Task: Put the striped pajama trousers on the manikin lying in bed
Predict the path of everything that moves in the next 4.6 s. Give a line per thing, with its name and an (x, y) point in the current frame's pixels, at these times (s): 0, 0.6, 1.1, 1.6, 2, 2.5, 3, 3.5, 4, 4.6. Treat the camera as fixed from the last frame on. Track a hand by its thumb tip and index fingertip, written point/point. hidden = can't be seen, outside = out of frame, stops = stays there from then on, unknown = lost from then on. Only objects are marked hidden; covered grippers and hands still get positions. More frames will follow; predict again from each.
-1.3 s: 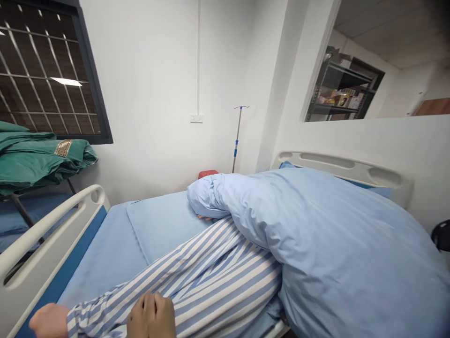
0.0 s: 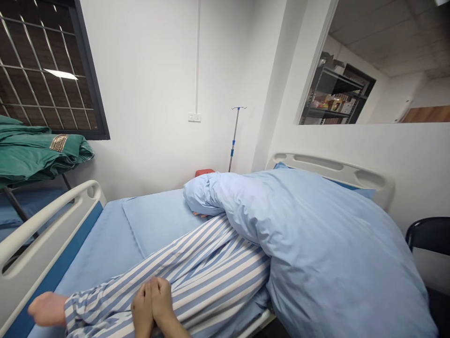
left hand: (151, 283)/(155, 290) (156, 283)/(159, 291) (154, 276)/(157, 286) (162, 279)/(163, 288) (158, 279)/(162, 288) (163, 279)/(166, 287) (164, 270)/(165, 283) (172, 274)/(174, 286) stops
right hand: (155, 277)/(151, 294) (159, 279)/(154, 296) (162, 276)/(154, 293) (163, 277)/(160, 292) (161, 273)/(163, 289) (168, 277)/(165, 293) (170, 274)/(166, 290) (175, 271)/(173, 285) (177, 267)/(176, 282) (180, 272)/(175, 286)

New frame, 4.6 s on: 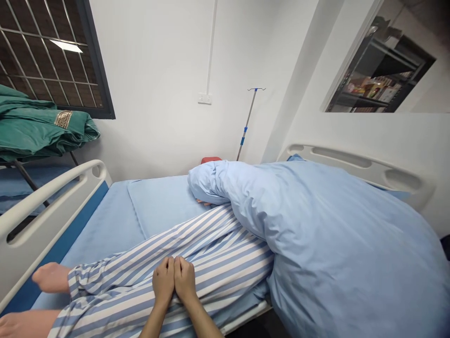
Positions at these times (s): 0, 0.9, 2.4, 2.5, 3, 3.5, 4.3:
left hand: (173, 258)/(175, 268) (179, 259)/(180, 265) (185, 257)/(186, 267) (187, 253)/(188, 264) (190, 258)/(193, 262) stops
right hand: (178, 257)/(173, 269) (182, 254)/(181, 266) (192, 251)/(186, 264) (193, 250)/(188, 263) (196, 247)/(195, 261) (195, 244)/(194, 258) (198, 251)/(194, 263)

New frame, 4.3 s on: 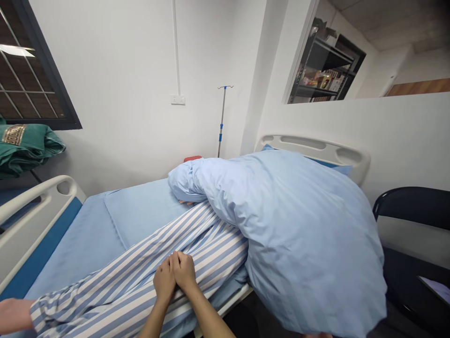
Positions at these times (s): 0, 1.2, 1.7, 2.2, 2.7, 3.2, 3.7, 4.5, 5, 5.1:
left hand: (172, 262)/(174, 262) (176, 261)/(178, 261) (179, 260)/(181, 262) (180, 260)/(181, 259) (185, 250)/(188, 258) (185, 254)/(188, 257) (188, 254)/(190, 259) (194, 235)/(197, 247) (197, 249)/(198, 251) (196, 249)/(197, 250)
right hand: (175, 253)/(172, 266) (179, 247)/(180, 261) (184, 250)/(183, 260) (185, 249)/(183, 260) (190, 245)/(186, 257) (189, 245)/(187, 259) (191, 245)/(191, 256) (200, 238)/(200, 250) stops

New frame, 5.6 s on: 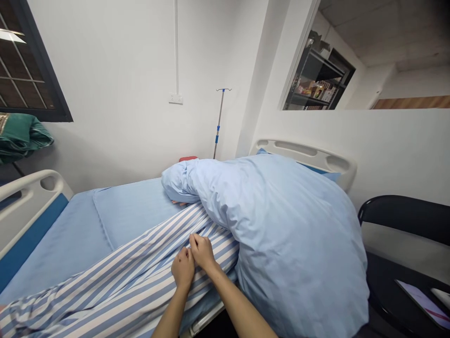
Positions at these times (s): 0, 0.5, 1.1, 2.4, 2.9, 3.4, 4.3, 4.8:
blue and white striped pajama trousers: (155, 275) (157, 274) (159, 268) (159, 272) (161, 266) (162, 263) (167, 254) (160, 274)
left hand: (188, 250)/(190, 256) (190, 251)/(191, 257) (196, 241)/(198, 248) (199, 245)/(202, 250) (205, 228)/(209, 237) (210, 239)/(210, 244) (212, 237)/(212, 242) (150, 268)/(153, 279)
right hand: (192, 238)/(191, 248) (196, 240)/(193, 251) (200, 238)/(201, 250) (205, 234)/(205, 243) (211, 229)/(210, 240) (214, 229)/(217, 239) (217, 227)/(218, 235) (215, 228)/(220, 236)

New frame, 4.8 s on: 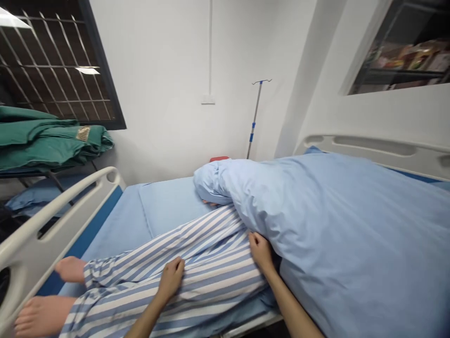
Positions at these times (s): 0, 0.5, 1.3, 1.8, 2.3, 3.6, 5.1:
blue and white striped pajama trousers: (191, 269) (180, 276) (170, 278) (172, 276) (175, 274) (181, 263) (183, 268)
left hand: (182, 260)/(184, 271) (109, 288)/(115, 286) (102, 293)/(112, 288) (104, 293)/(114, 289) unknown
right hand: (250, 234)/(255, 244) (246, 236)/(252, 246) (90, 282)/(91, 299) (100, 287)/(99, 303) (106, 279)/(102, 295) (106, 273)/(103, 291) (121, 274)/(115, 290)

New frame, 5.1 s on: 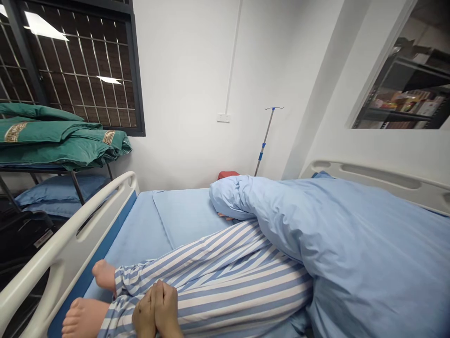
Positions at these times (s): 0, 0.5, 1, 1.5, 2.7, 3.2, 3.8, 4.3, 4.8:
left hand: (152, 298)/(158, 289) (157, 297)/(162, 294) (155, 299)/(159, 288) (162, 265)/(161, 283) (167, 296)/(170, 287) (168, 294)/(171, 288) (176, 285)/(178, 286) (176, 286)/(180, 291) (178, 287)/(180, 294)
right hand: (160, 281)/(153, 298) (163, 270)/(159, 290) (162, 283)/(158, 302) (170, 279)/(161, 296) (173, 284)/(168, 299) (174, 283)/(169, 297) (179, 281)/(172, 296) (182, 270)/(179, 289) (186, 280)/(181, 296)

